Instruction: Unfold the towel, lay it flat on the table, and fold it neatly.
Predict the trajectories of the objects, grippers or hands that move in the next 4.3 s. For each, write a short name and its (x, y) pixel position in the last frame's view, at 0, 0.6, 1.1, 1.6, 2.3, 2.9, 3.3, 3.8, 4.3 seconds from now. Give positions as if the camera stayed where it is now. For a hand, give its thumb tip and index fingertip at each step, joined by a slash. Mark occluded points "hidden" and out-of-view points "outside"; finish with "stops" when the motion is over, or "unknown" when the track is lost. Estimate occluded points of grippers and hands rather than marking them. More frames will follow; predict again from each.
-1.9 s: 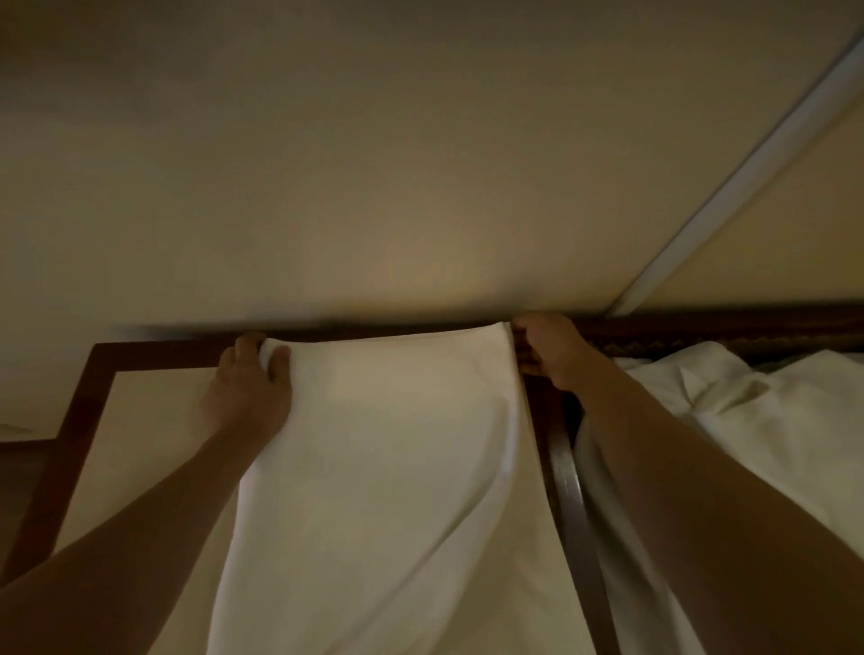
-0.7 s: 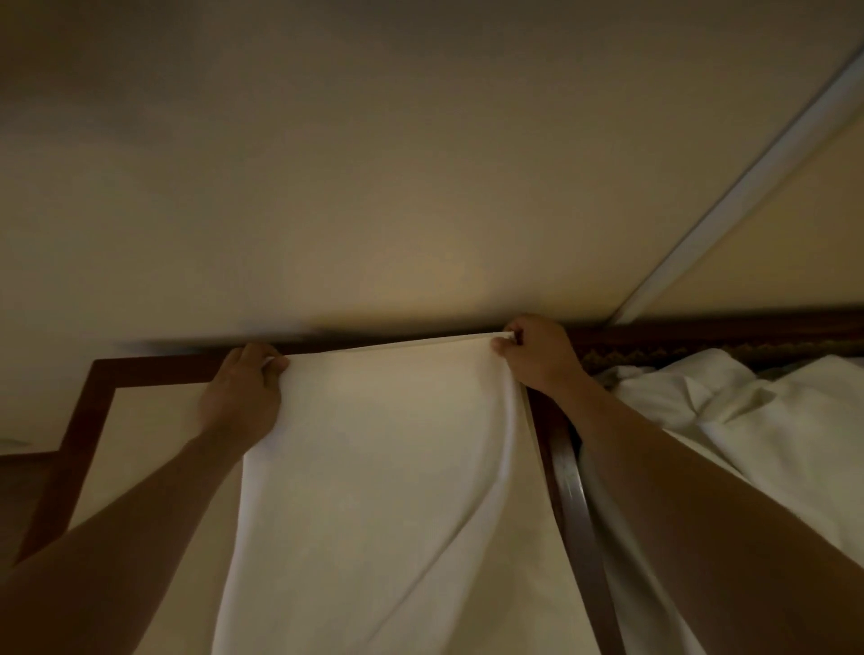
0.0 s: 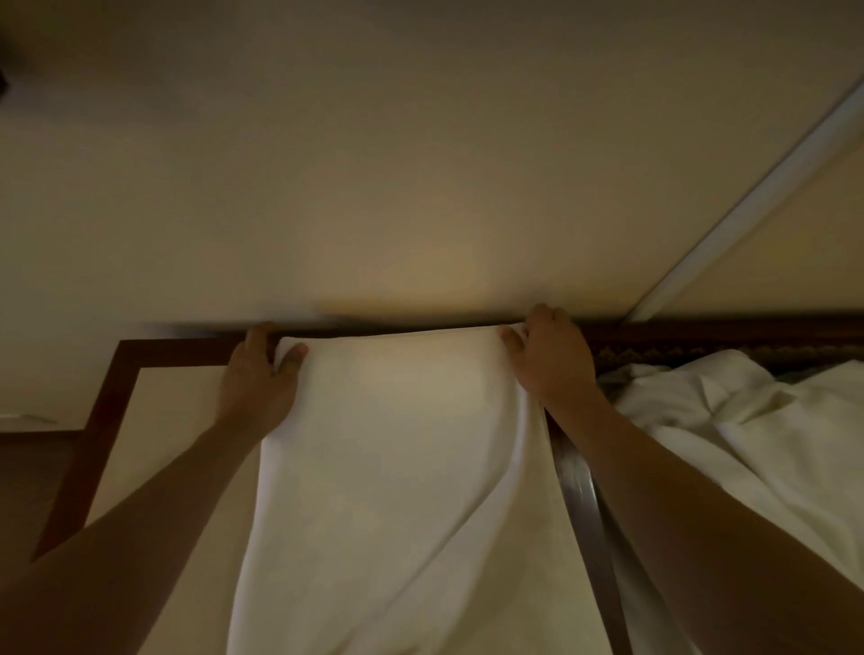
white hotel towel: (408, 520) (411, 519) (410, 514) (411, 526) (406, 594) outside outside outside outside
left hand: (299, 345)/(282, 336) (302, 352)/(298, 341) (300, 353)/(296, 341) (296, 352)/(273, 325) (339, 433)/(336, 399) outside unknown
right hand: (505, 326)/(534, 322) (520, 328)/(525, 331) (525, 328)/(525, 333) (521, 340)/(529, 306) (480, 418)/(503, 371) outside outside outside outside

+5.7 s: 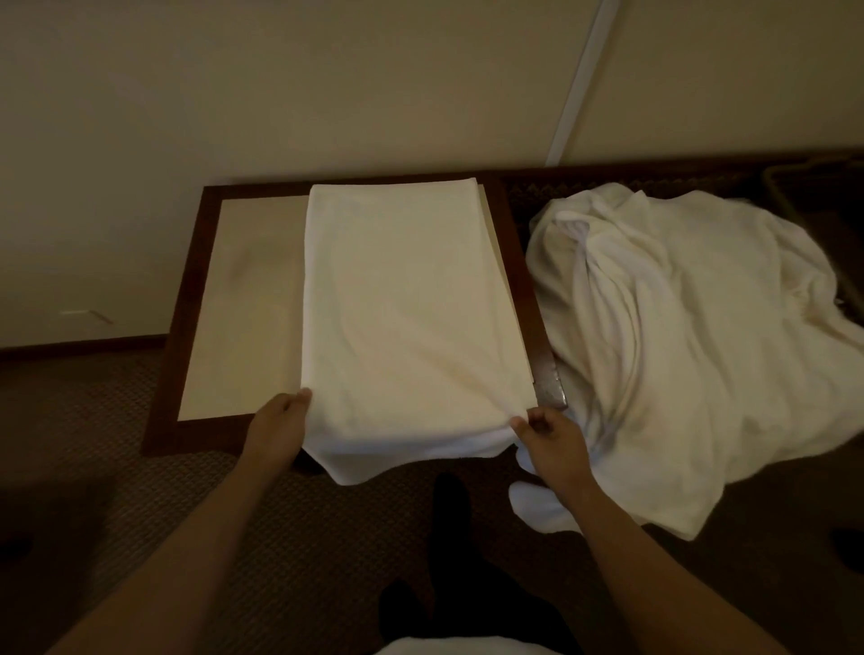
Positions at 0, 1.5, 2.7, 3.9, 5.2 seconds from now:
white hotel towel: (409, 331) (409, 321) (403, 321) (398, 298) (397, 306)
left hand: (306, 389)/(309, 405) (312, 328)/(308, 350) (321, 293)/(302, 313) (313, 195)/(303, 208) (341, 174)/(321, 180)
right hand: (514, 417)/(518, 429) (498, 332)/(517, 355) (471, 267)/(490, 288) (469, 206)/(472, 214) (440, 164)/(448, 177)

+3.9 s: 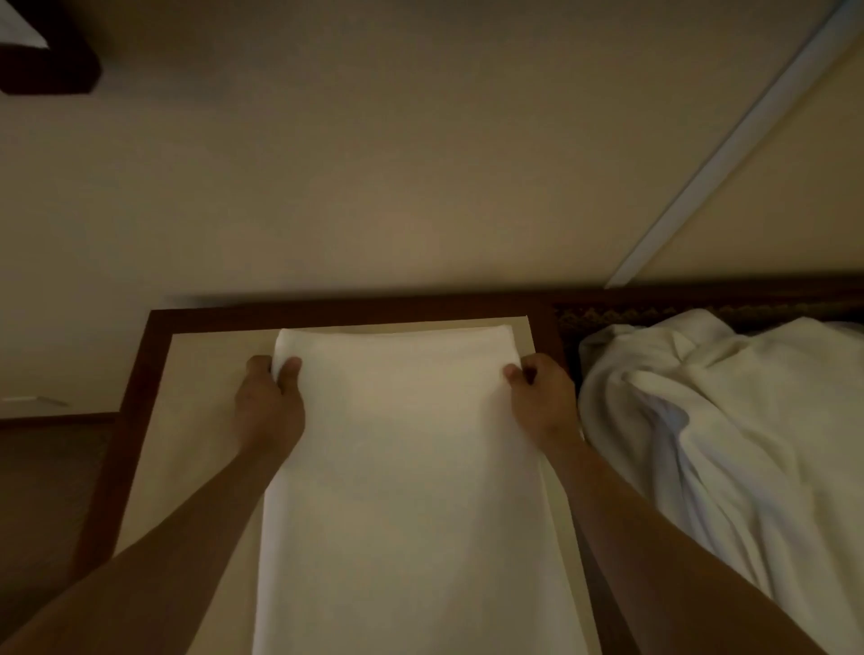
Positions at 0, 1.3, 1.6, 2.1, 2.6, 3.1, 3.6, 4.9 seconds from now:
white hotel towel: (408, 500) (405, 490) (401, 503) (405, 534) (413, 549) (415, 560) (413, 559) (398, 652)
left hand: (292, 356)/(279, 363) (336, 297)/(311, 294) (266, 387)/(262, 374) outside outside outside outside outside
right hand: (511, 363)/(515, 375) (471, 289)/(479, 296) (525, 377)/(523, 370) (545, 620)/(562, 629) (572, 627)/(587, 647) outside outside outside

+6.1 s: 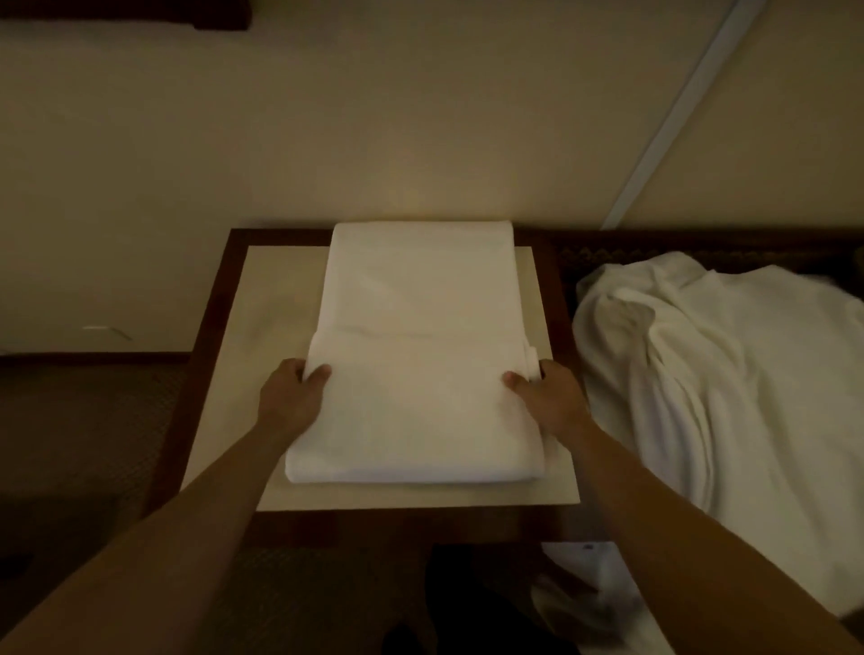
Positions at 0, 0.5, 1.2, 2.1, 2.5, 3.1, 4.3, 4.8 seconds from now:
white hotel towel: (419, 358) (421, 351) (418, 402) (422, 441) (425, 388) (405, 374) (344, 415) (435, 462)
left hand: (324, 361)/(309, 368) (315, 403)/(296, 395) (313, 563)/(331, 482) (274, 383)/(266, 362) (335, 296)/(325, 303) (310, 366)/(293, 352) (268, 396)/(292, 416) (405, 446)/(395, 407)
right hand: (504, 374)/(521, 377) (507, 401)/(536, 400) (521, 567)/(512, 484) (573, 409)/(575, 388) (529, 321)/(531, 327) (524, 365)/(532, 365) (377, 425)/(401, 429) (473, 489)/(492, 467)

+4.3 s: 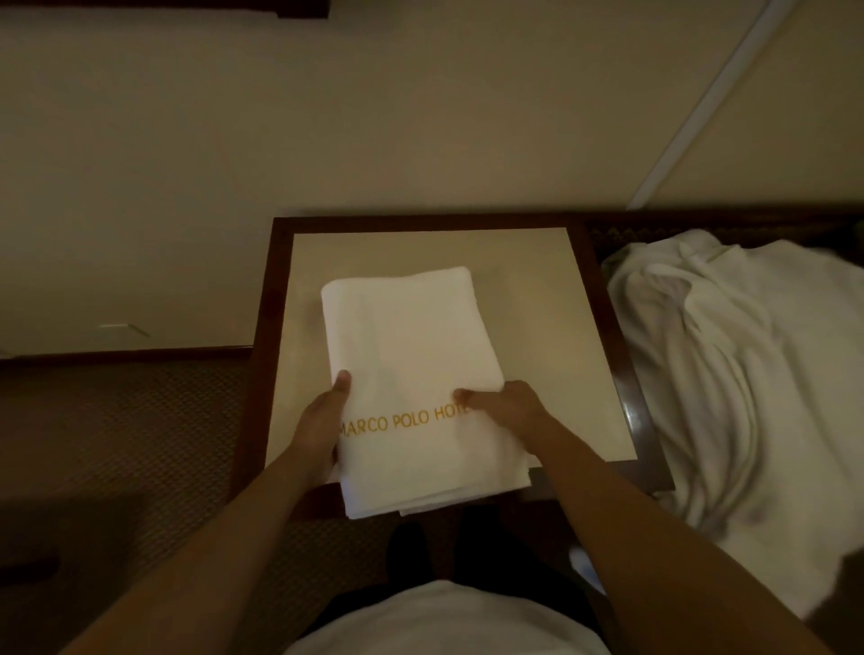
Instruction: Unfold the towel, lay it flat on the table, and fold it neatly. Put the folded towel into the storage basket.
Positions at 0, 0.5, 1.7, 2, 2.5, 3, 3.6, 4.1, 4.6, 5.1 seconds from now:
white hotel towel: (419, 389) (511, 422) outside outside outside outside outside outside stops
white hotel towel: (749, 398) (749, 398) (749, 398) (749, 398) (749, 398) (749, 398) (749, 398) (749, 398) (725, 403) (697, 385)
left hand: (348, 374)/(368, 392) (492, 411)/(474, 378) outside outside outside outside outside outside outside outside
right hand: (453, 396)/(469, 400) (560, 446)/(570, 427) outside outside outside outside outside outside outside outside

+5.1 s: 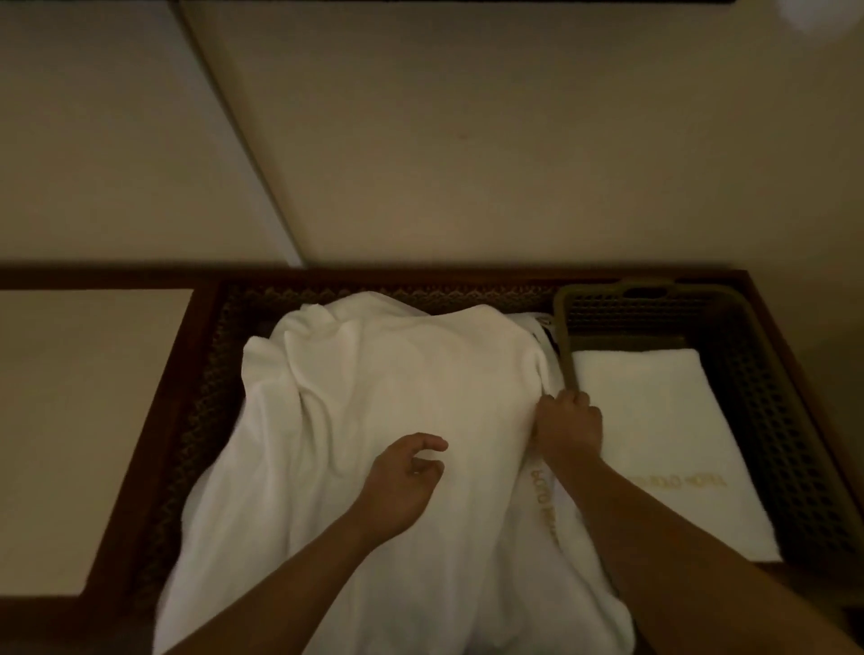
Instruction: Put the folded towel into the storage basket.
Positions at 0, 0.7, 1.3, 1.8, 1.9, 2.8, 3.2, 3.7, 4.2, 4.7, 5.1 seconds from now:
white hotel towel: (398, 466) (392, 525) outside outside outside outside outside outside outside outside outside
left hand: (435, 464)/(447, 449) (360, 506)/(365, 495) outside outside outside outside outside outside outside outside outside
right hand: (546, 432)/(548, 430) (480, 560)/(510, 530) outside outside outside unknown

